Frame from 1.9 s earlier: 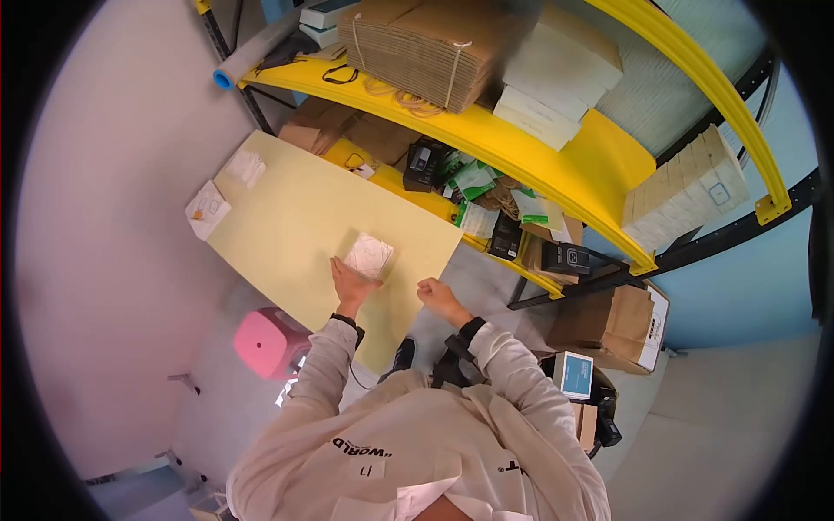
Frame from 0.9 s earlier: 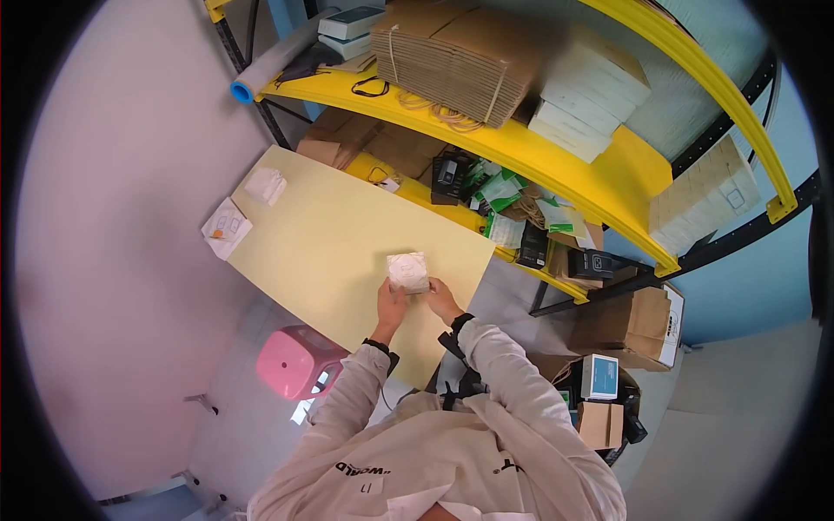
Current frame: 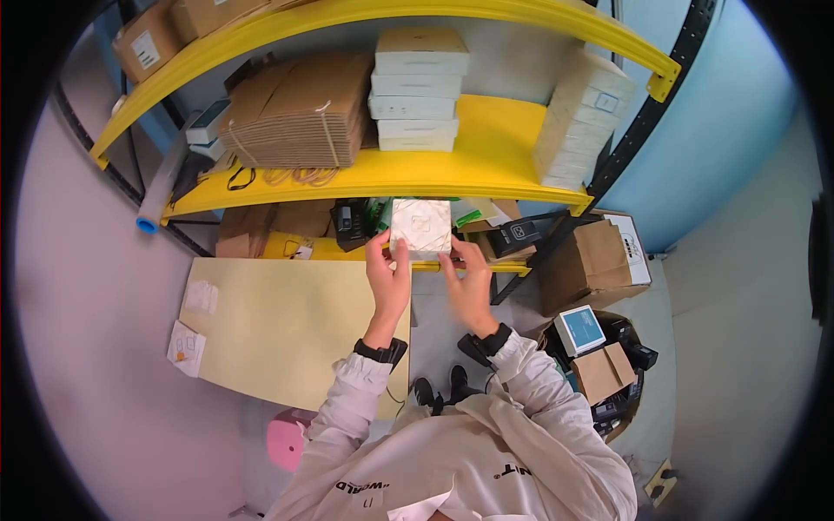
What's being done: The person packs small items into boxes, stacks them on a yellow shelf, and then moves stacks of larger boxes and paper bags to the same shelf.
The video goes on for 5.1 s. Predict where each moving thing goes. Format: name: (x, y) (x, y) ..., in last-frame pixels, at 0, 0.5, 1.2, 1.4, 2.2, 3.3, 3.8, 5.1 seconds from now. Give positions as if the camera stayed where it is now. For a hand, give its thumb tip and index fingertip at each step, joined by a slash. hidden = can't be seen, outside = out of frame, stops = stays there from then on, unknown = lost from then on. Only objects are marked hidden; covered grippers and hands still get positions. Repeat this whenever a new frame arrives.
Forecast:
white gold-patterned box: (421, 227) (506, 185) (512, 163) stops
left hand: (401, 243)/(393, 233) (498, 193)/(483, 187) (510, 177)/(496, 162) (510, 176)/(496, 159) (510, 178)/(506, 157) (509, 181)/(501, 155) (458, 259)/(452, 247) (240, 374)/(225, 375)
right hand: (442, 256)/(450, 239) (531, 206)/(537, 194) (541, 184)/(544, 187) (541, 183)/(544, 185) (555, 187)/(589, 182) (543, 184)/(590, 178) (514, 249)/(528, 233) (343, 363)/(346, 356)

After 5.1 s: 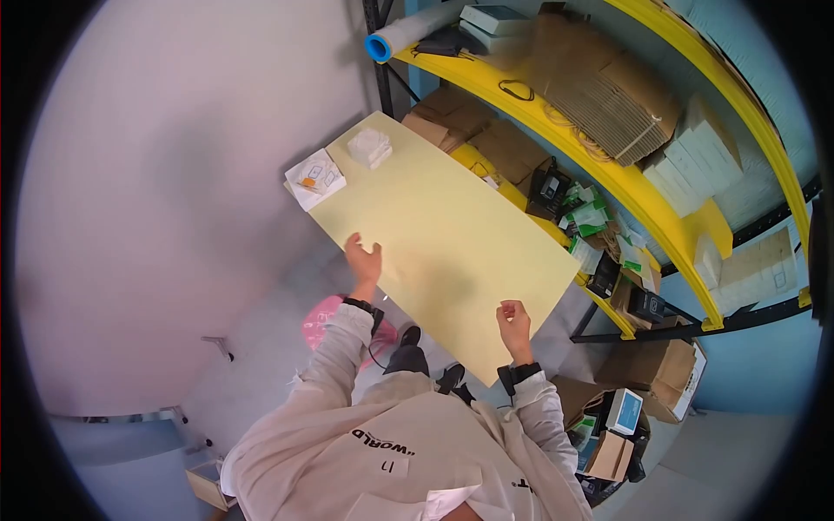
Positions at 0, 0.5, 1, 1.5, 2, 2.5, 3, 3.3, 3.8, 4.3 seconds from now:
white box with orange sticker and blue label: (315, 176) (315, 175) (319, 173) (356, 177) (400, 185) (428, 198) (444, 201) (462, 223) (504, 270) (514, 269)
white gold-patterned box: (369, 145) (369, 145) (369, 145) (369, 145) (369, 145) (377, 146) (422, 179) (454, 204) (484, 244) (516, 289)
white box with blue label: (374, 158) (374, 158) (374, 158) (374, 158) (374, 158) (376, 162) (418, 196) (437, 216) (471, 253) (507, 295)
left hand: (376, 243)/(357, 233) (326, 190)/(291, 184) (326, 187)/(296, 173) (358, 193)/(333, 172) (361, 154)/(343, 152) (374, 146)/(366, 146) (418, 179)/(413, 170) (444, 207)/(446, 201) (496, 259)/(494, 255) (506, 267)/(498, 264)
right hand: (499, 307)/(503, 303) (464, 267)/(469, 264) (438, 230)/(443, 229) (375, 187)/(380, 192) (406, 182)/(409, 188) (438, 197)/(437, 202) (455, 203)/(452, 207) (475, 225)/(471, 229) (514, 272)/(513, 281) (517, 313)/(518, 310)

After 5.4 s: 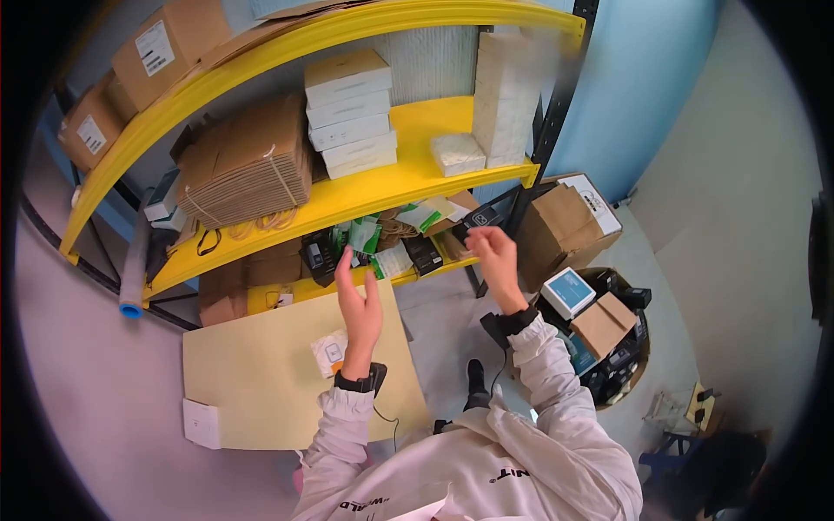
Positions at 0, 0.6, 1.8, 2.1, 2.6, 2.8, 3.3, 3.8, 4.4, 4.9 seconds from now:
white gold-patterned box: (513, 49) (513, 49) (515, 43) (482, 63) (465, 118) (468, 125) (474, 122) (483, 118) (492, 111) (501, 103)
left hand: (367, 273)/(346, 252) (509, 114)/(485, 93) (496, 57)/(482, 46) (454, 93)/(444, 82) (442, 151)/(433, 144) (445, 159)/(436, 152) stops
right hand: (475, 236)/(470, 234) (550, 108)/(557, 93) (533, 65)/(544, 43) (501, 104)/(513, 69) (477, 158)/(483, 128) (477, 165)/(484, 138) (485, 167)/(488, 138) (485, 171)/(490, 142) stops

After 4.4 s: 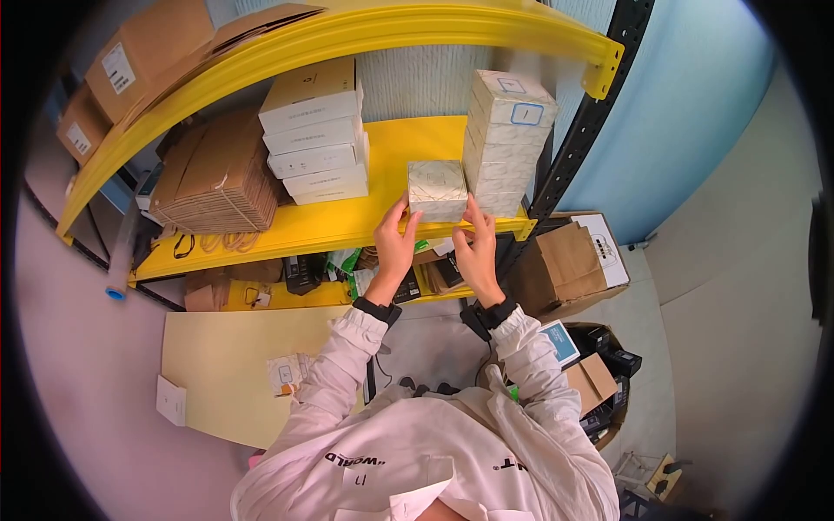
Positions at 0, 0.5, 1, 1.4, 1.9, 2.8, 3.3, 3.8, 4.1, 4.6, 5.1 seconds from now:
white gold-patterned box: (438, 188) (437, 187) (437, 185) (439, 208) stops
white box with two blue labels: (517, 100) (517, 100) (517, 100) (517, 100) (517, 100) (505, 91) (421, 151) (428, 175) (434, 175) stops
left hand: (418, 213)/(408, 195) (417, 212)/(408, 191) (418, 211)/(409, 194) (417, 211)/(398, 191) (474, 151)/(453, 118) (485, 118)/(464, 80) (407, 179)/(382, 152) (417, 198)/(398, 175) (421, 197)/(402, 176) stops
right hand: (459, 231)/(470, 195) (456, 231)/(469, 195) (453, 230)/(469, 198) (473, 223)/(483, 203) (540, 161)/(563, 133) (528, 137)/(550, 98) (451, 204)/(466, 152) (446, 217)/(464, 182) (452, 212)/(469, 183) (460, 216)/(474, 183) (458, 217)/(473, 182)

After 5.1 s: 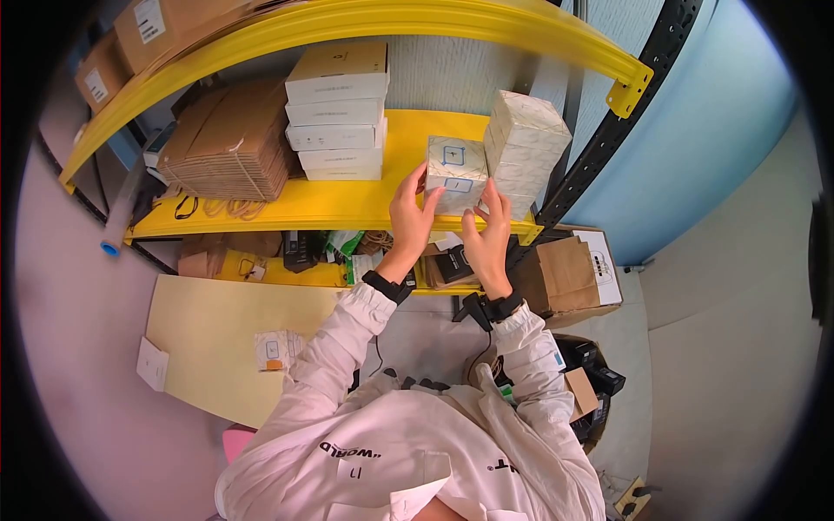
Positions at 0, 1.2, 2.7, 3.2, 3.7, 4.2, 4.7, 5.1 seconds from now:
white box with orange sticker and blue label: (272, 350) (272, 350) (265, 318) (333, 231) (457, 150) stops
left hand: (439, 189)/(426, 164) (329, 308)/(324, 297) (258, 340)/(251, 338) (316, 265)/(298, 244) (437, 190)/(420, 157) (445, 171)/(430, 147) (441, 173)/(429, 149) (439, 181)/(422, 153)
right hand: (470, 212)/(490, 179) (373, 284)/(369, 271) (291, 343)/(283, 314) (363, 268)/(366, 237) (486, 190)/(493, 177) (493, 175)/(496, 169) (490, 179)/(494, 176) (490, 186)/(496, 179)

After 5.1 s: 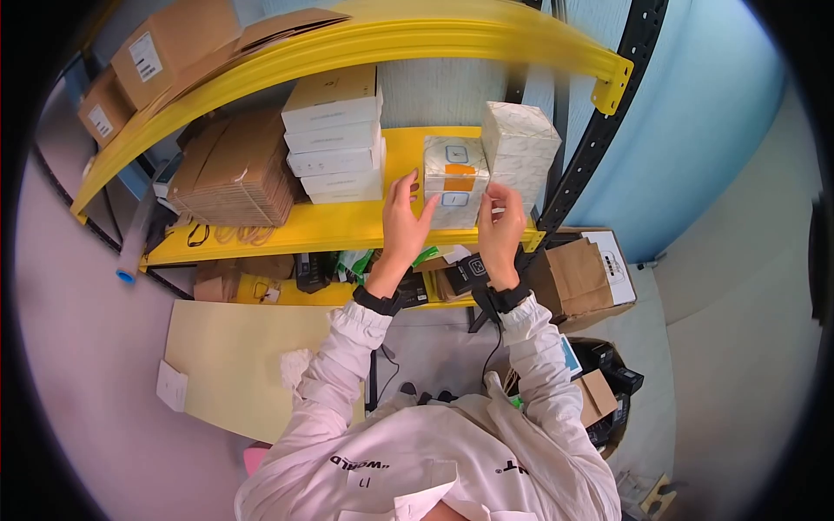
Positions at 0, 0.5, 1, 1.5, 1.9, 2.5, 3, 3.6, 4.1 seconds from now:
white gold-patterned box: (294, 367) (294, 367) (294, 367) (294, 367) (286, 369) (269, 338) (303, 282) (420, 191) (451, 141)
left hand: (435, 197)/(417, 171) (369, 278)/(355, 261) (292, 359)/(276, 352) (284, 384)/(274, 380) (286, 380)/(282, 375) (273, 353)/(269, 348) (296, 300)/(293, 288) (390, 227)/(381, 211) (428, 173)/(411, 154)
right hand: (485, 197)/(490, 189) (437, 258)/(441, 247) (350, 347)/(348, 336) (315, 387)/(315, 373) (311, 387)/(306, 367) (304, 362)/(298, 335) (341, 312)/(342, 285) (458, 235)/(470, 207) (486, 175)/(491, 155)

